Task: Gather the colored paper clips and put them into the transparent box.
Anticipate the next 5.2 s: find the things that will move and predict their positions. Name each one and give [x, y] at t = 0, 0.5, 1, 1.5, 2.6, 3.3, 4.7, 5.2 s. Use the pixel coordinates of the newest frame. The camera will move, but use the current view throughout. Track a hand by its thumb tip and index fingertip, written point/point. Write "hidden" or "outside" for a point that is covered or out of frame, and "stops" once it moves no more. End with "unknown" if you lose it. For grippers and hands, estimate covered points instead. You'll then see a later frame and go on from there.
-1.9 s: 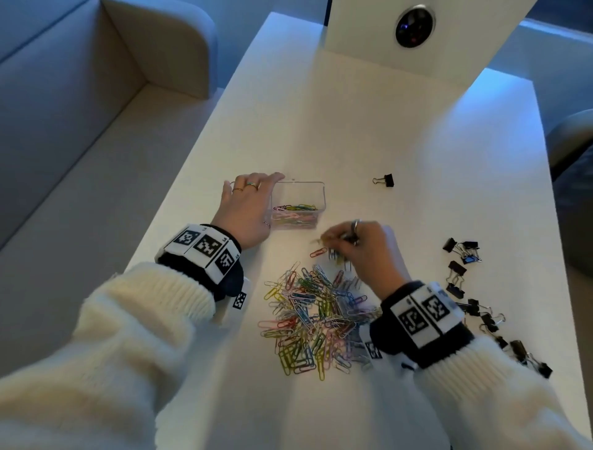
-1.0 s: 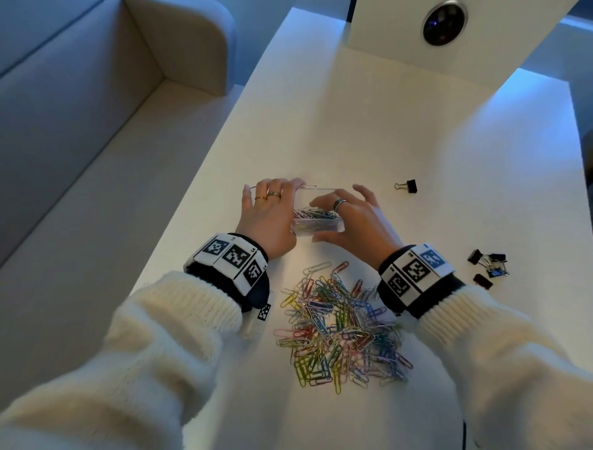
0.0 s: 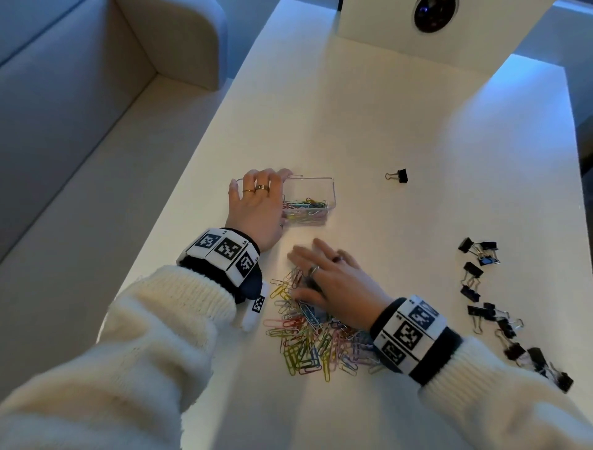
pile of colored paper clips: [322, 327] [337, 332] [338, 331] [330, 340] [320, 326] stops
bunch of colored paper clips: hidden hidden hidden hidden [342, 215] [305, 206] hidden hidden
left hand: [285, 214]/[284, 165] [308, 312]/[295, 309] [305, 300]/[298, 264] [304, 288]/[317, 245] [280, 216]/[287, 171] stops
right hand: [292, 290]/[289, 257] [377, 329]/[385, 355] [372, 308]/[384, 278] [319, 339]/[333, 279] [337, 198]/[333, 192] [302, 209]/[303, 189] [317, 200]/[311, 202] [309, 194]/[302, 195]

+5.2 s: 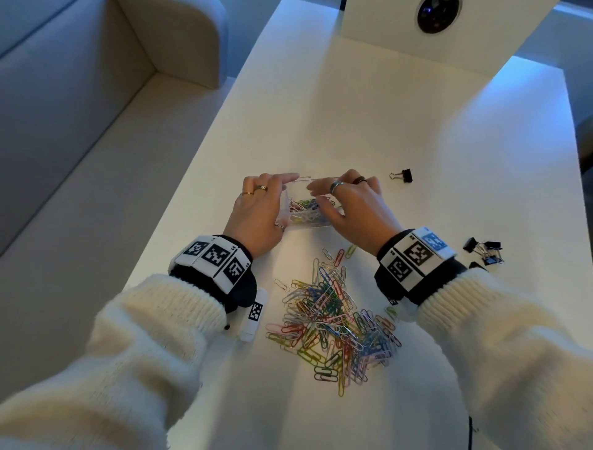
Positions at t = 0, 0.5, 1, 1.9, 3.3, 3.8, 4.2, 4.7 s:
right hand: [317, 193]/[309, 194] [323, 208]/[309, 203] [343, 199]/[312, 189] [346, 238]/[347, 231] [335, 194]/[332, 188] [303, 209]/[308, 187] [310, 214]/[309, 196] [318, 225]/[321, 236]

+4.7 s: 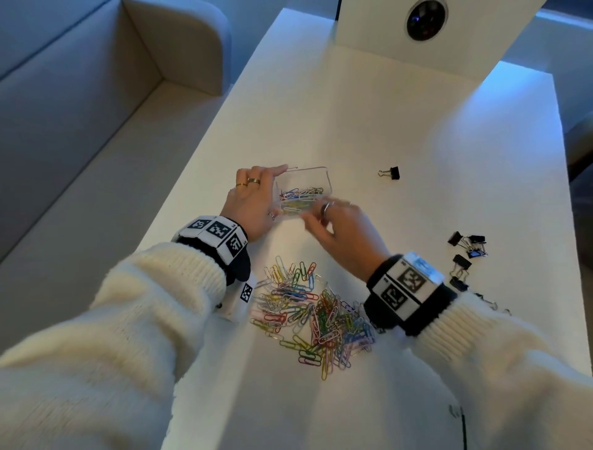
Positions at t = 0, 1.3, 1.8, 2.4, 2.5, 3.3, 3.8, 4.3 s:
bunch of colored paper clips: hidden [293, 300] [316, 188] [307, 190] hidden hidden hidden hidden
right hand: [302, 212]/[305, 224] [294, 301]/[289, 291] [318, 192]/[319, 180] [301, 185]/[300, 176] [298, 189]/[303, 180] [295, 211]/[284, 190] [300, 198]/[299, 197] [313, 194]/[301, 181]

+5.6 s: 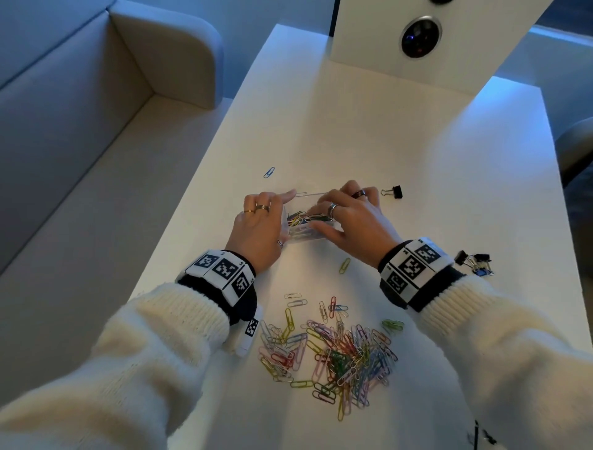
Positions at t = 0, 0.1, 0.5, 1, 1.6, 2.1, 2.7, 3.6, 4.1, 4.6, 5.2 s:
transparent plastic box: [291, 217] [291, 218] [294, 217] [298, 216] [333, 196] stops
blue paper clip: [269, 173] [269, 173] [269, 173] [263, 191] [257, 208] hidden hidden hidden hidden hidden hidden
yellow paper clip: [345, 265] [345, 265] [345, 265] [345, 265] [345, 265] [345, 265] [339, 268] [279, 305] [287, 302] [306, 307] hidden
bunch of colored paper clips: hidden hidden hidden hidden hidden hidden hidden hidden [332, 348] [350, 300] [333, 283]
left hand: [283, 234]/[287, 184] [283, 232]/[287, 184] [281, 193]/[277, 170] [260, 176]/[276, 168] [261, 194]/[265, 185] [255, 215]/[261, 210] [254, 225]/[261, 218] [286, 284]/[304, 300] [293, 283]/[313, 300] [313, 286]/[333, 303] [331, 268]/[348, 275]
right hand: [309, 221]/[313, 219] [310, 229]/[318, 223] [333, 188]/[329, 180] [324, 227]/[320, 196] [358, 212]/[361, 180] [344, 266]/[337, 248] [339, 267]/[340, 264] [338, 354]/[356, 313] [338, 355]/[335, 341] [338, 303]/[337, 297] [325, 287]/[321, 275]

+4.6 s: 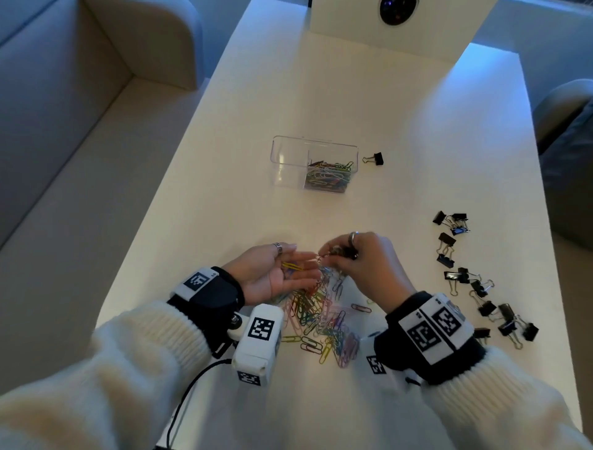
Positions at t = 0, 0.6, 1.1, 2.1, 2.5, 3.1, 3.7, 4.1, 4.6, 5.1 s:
pile of colored paper clips: [313, 317] [313, 317] [313, 317] [313, 317] [313, 317] [313, 317] [305, 300] [319, 302] [320, 299] [301, 304]
bunch of colored paper clips: [332, 255] [313, 238] [322, 156] hidden hidden hidden hidden hidden hidden hidden
left hand: [298, 247]/[316, 260] [313, 227]/[328, 231] [319, 150]/[347, 148] [314, 178]/[332, 155] [313, 176]/[326, 159] [293, 205]/[304, 196] [290, 300]/[270, 254] [325, 329]/[298, 254] [329, 328]/[305, 255] [285, 223]/[290, 186]
right hand: [321, 259]/[320, 253] [305, 238]/[301, 229] [346, 184]/[353, 136] [336, 179]/[333, 161] [340, 174]/[338, 163] [358, 224]/[353, 226] [373, 297]/[375, 278] [354, 304]/[362, 276] [318, 335]/[319, 258] [315, 321]/[298, 264]

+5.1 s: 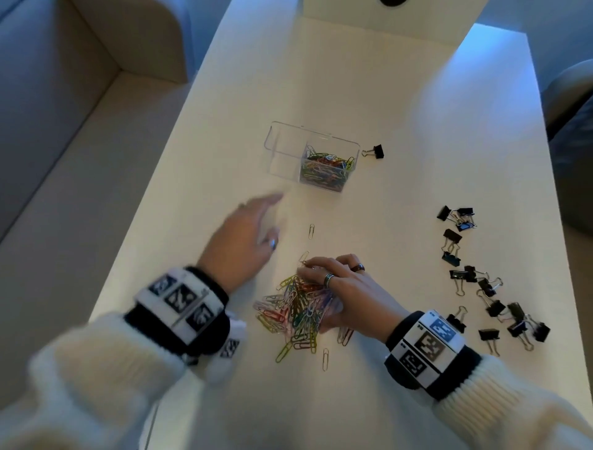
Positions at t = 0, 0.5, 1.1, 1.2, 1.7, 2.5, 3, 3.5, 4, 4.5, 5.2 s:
transparent plastic box: [311, 156] [311, 158] [288, 176] [286, 180] [280, 187] stops
pile of colored paper clips: [298, 312] [289, 314] [289, 314] [289, 314] [289, 314] [289, 314] [288, 318] [297, 318] [302, 314] stops
bunch of colored paper clips: hidden [318, 294] [331, 280] [332, 262] [296, 183] hidden hidden hidden hidden hidden hidden
bunch of colored paper clips: hidden hidden hidden hidden hidden hidden hidden [307, 310] [309, 294] [302, 179] hidden
left hand: [279, 227]/[282, 187] [303, 164]/[313, 118] [280, 191]/[284, 150] [277, 196]/[280, 154] [277, 203]/[278, 162] [278, 203]/[279, 163] [277, 197]/[276, 156] stops
right hand: [313, 328]/[295, 269] [311, 308]/[299, 289] [320, 290]/[315, 277] [320, 271]/[315, 257] [294, 184]/[291, 174] [313, 203]/[310, 187] [292, 345]/[265, 315] [303, 326]/[283, 296] [305, 299]/[300, 291] [309, 176]/[305, 168] [300, 194]/[300, 175]

